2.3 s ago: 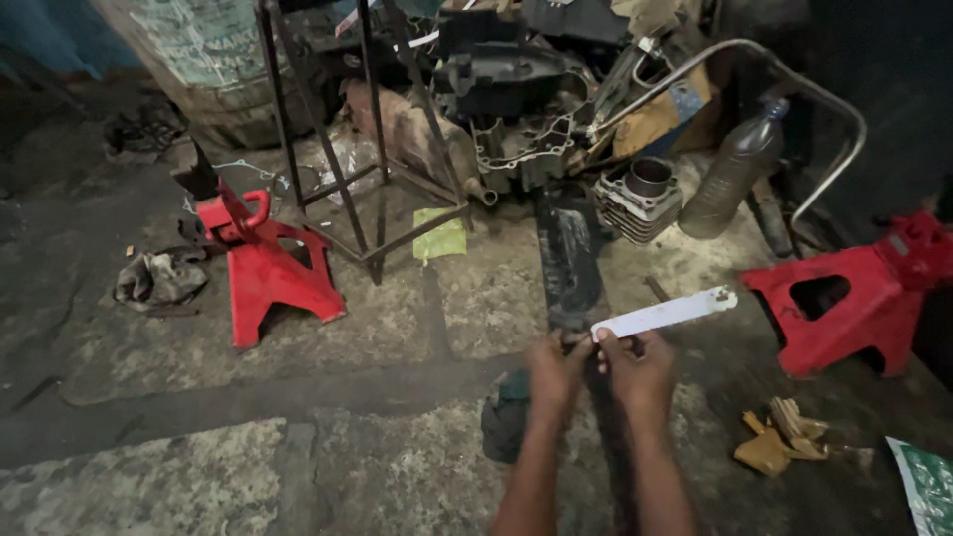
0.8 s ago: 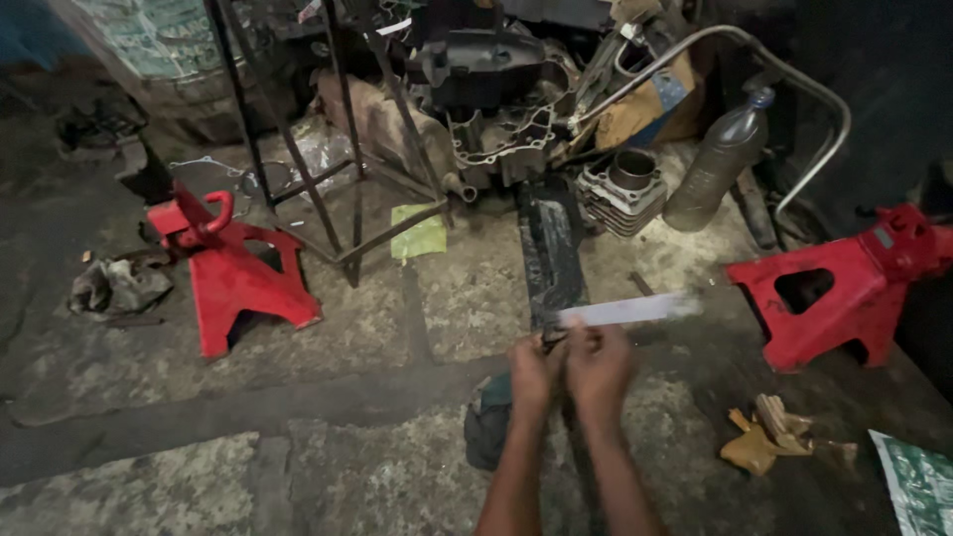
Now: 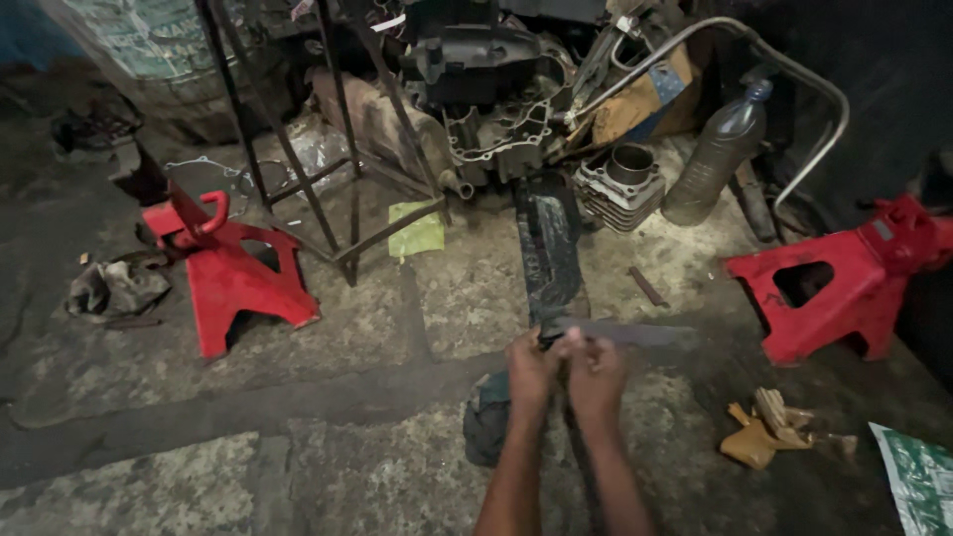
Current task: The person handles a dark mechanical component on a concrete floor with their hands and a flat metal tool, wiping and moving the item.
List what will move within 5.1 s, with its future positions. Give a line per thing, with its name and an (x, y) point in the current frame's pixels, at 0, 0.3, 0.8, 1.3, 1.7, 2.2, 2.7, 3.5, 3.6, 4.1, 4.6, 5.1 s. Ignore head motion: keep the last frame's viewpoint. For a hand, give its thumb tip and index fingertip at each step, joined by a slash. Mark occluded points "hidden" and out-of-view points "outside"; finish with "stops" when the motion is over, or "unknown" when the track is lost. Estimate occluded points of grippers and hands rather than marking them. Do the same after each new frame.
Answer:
flat metal blade tool: (627, 333) (619, 336) (627, 340) (637, 345) (642, 347) (629, 335) (628, 333) (627, 347) (643, 352) (643, 355) (624, 347) (627, 350)

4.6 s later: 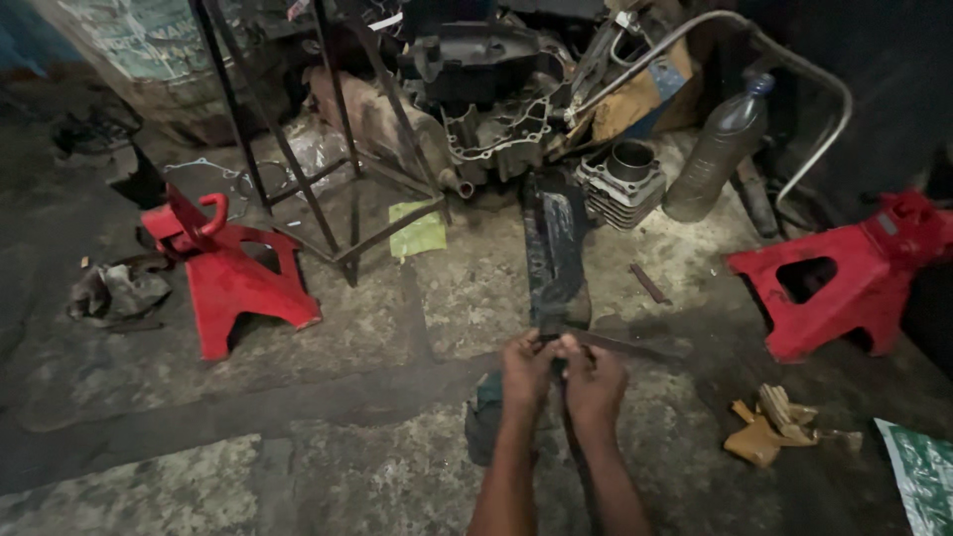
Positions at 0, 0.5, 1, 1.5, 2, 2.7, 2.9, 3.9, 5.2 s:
flat metal blade tool: (622, 347) (625, 350) (609, 346) (636, 369) (606, 366) (616, 369) (604, 365) (621, 373) (607, 364)

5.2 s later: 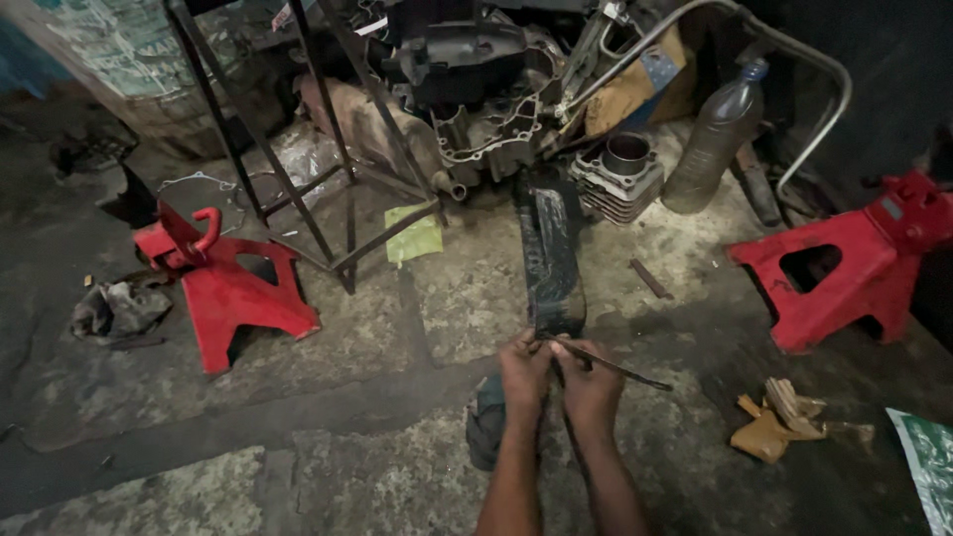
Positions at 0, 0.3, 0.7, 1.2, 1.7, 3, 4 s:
flat metal blade tool: (606, 363) (611, 362) (603, 361) (612, 365) (608, 371) (612, 367) (638, 367)
right hand: (556, 347)/(563, 342) (556, 346)/(565, 342) (555, 348)/(563, 345) (553, 347)/(563, 346) (555, 347)/(563, 346) (557, 349)/(561, 344) (577, 334)/(583, 348)

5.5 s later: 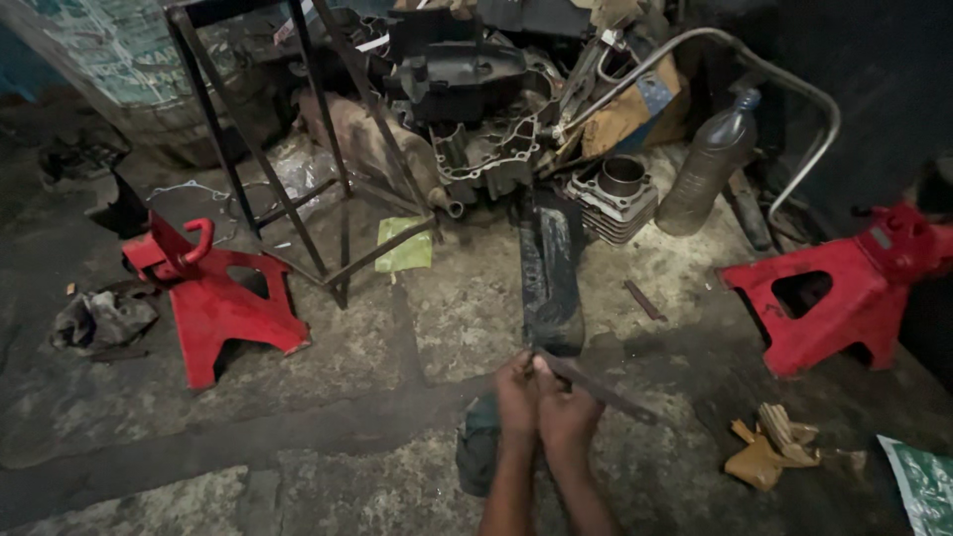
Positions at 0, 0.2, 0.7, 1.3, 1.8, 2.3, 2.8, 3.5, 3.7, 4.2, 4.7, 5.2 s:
flat metal blade tool: (599, 389) (618, 389) (619, 383) (604, 375) (593, 325) (653, 267) (584, 231) (643, 338) (629, 385) (587, 393) (531, 384) (526, 405)
dark green-grey rag: (476, 445) (476, 445) (476, 445) (476, 445) (476, 445) (476, 445) (476, 445) (476, 445) (474, 445) (481, 444) (476, 402) (472, 413)
left hand: (539, 357)/(548, 361) (547, 365)/(546, 357) (540, 358)/(547, 353) (542, 357)/(545, 352) (545, 363)/(547, 350) (559, 360)/(553, 351) (557, 357)/(552, 347) (552, 383)/(512, 353) (522, 425)/(446, 389) (480, 408)/(454, 404) (424, 367)/(471, 360) (440, 356)/(454, 384)
right hand: (544, 359)/(558, 359) (559, 359)/(566, 359) (556, 350)/(560, 352) (545, 353)/(555, 354) (533, 342)/(549, 340) (591, 300)/(613, 282) (565, 269)/(572, 265) (620, 341)/(610, 346) (595, 383)/(586, 388) (560, 391)/(552, 400) (517, 395)/(508, 395) (487, 419)/(493, 428)

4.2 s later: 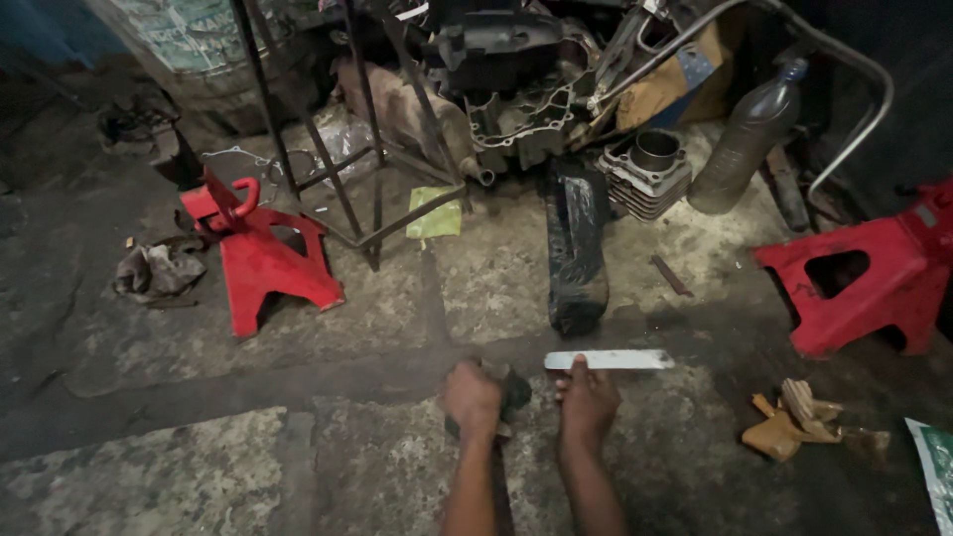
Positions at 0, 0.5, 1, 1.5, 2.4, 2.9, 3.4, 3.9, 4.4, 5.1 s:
flat metal blade tool: (608, 359) (553, 347) (546, 368) (583, 378) (575, 353) (492, 286) (517, 342) (542, 399) (598, 424) (576, 428)
dark green-grey rag: (503, 396) (501, 353) (496, 364) (429, 339) (448, 310) (480, 301) (428, 315) (453, 339) (511, 373) (482, 355)
left hand: (502, 368)/(476, 364) (451, 325)/(495, 322) (467, 315)/(478, 345) (392, 299)/(424, 302) (400, 272)/(438, 270) (425, 267)/(463, 260) (374, 284)/(406, 292) (397, 292)/(427, 309) (487, 306)/(495, 316) (436, 239)/(455, 245)
right hand: (581, 355)/(572, 364) (538, 356)/(530, 356) (508, 379)/(514, 388) (549, 362)/(556, 377) (540, 352)/(545, 346) (500, 350)/(511, 313) (475, 376)/(471, 376) (565, 425)/(558, 406) (619, 442)/(612, 424) (546, 394)/(556, 396)

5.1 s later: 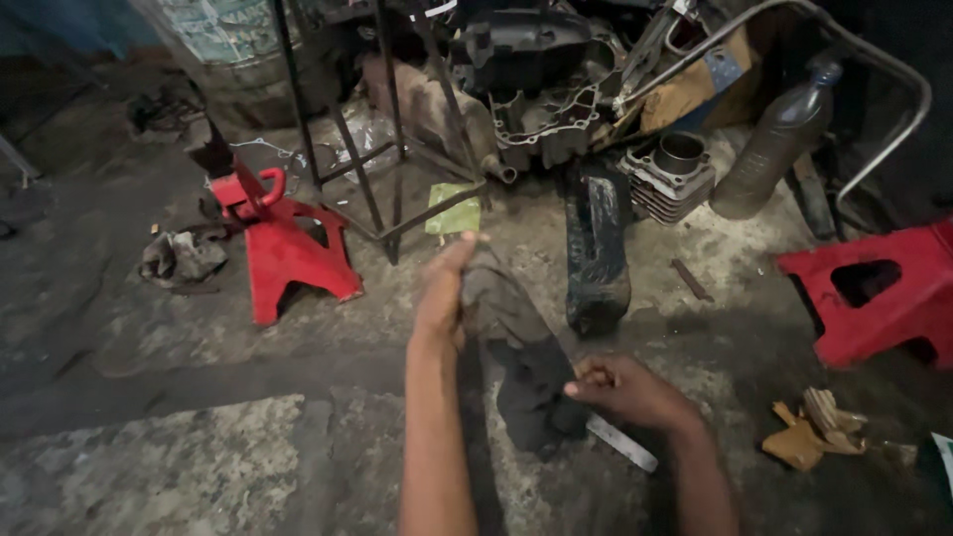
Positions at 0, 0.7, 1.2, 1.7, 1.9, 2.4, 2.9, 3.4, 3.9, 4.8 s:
long black mechanical cover: (597, 247) (584, 245) (582, 265) (554, 285) (555, 283) (555, 293) (554, 306) (544, 347) (549, 307) (549, 302)
dark green-grey rag: (520, 350) (806, 379) (671, 327) (586, 239) (571, 252) (573, 266) (586, 260) (591, 258) (574, 255) (587, 241)
left hand: (469, 234)/(486, 241) (589, 296)/(565, 281) (528, 275)/(523, 297) (536, 277)/(530, 293) (542, 284)/(531, 289) (544, 288)/(529, 296) (544, 283)/(532, 295) (549, 285)/(536, 297) (549, 286)/(536, 297) (543, 280)/(534, 290)
right hand: (572, 393)/(581, 396) (742, 343)/(719, 316) (716, 291)/(726, 256) (561, 252)/(581, 228) (559, 246)/(560, 216) (559, 248)/(566, 228) (561, 309)/(571, 284) (552, 296)/(568, 269) (556, 244)/(574, 223) (558, 275)/(569, 255)

